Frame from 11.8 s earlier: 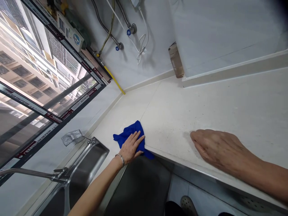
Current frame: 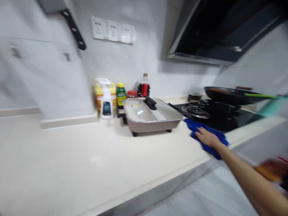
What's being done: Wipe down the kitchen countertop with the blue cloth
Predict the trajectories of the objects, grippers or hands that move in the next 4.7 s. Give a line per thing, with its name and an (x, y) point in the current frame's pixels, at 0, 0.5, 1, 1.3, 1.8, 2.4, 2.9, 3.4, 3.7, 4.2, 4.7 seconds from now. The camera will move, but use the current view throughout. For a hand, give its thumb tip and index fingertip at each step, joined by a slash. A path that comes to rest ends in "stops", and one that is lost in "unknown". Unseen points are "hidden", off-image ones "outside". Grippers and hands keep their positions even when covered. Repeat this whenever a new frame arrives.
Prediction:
blue cloth: (206, 137) (171, 145) (124, 157) (86, 166) (84, 145) (55, 77) (54, 83) (55, 115) (37, 96) (52, 104) (74, 105)

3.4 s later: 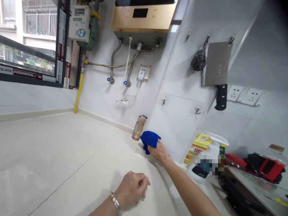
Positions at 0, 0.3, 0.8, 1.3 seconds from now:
blue cloth: (150, 140) (152, 123) (155, 131) (171, 140)
left hand: (146, 180)/(149, 188) (146, 187)/(148, 199) (145, 187)/(148, 199) (145, 185)/(146, 195)
right hand: (149, 145)/(145, 144) (151, 125)/(146, 123) (151, 136)/(149, 131) (166, 142)/(164, 137)

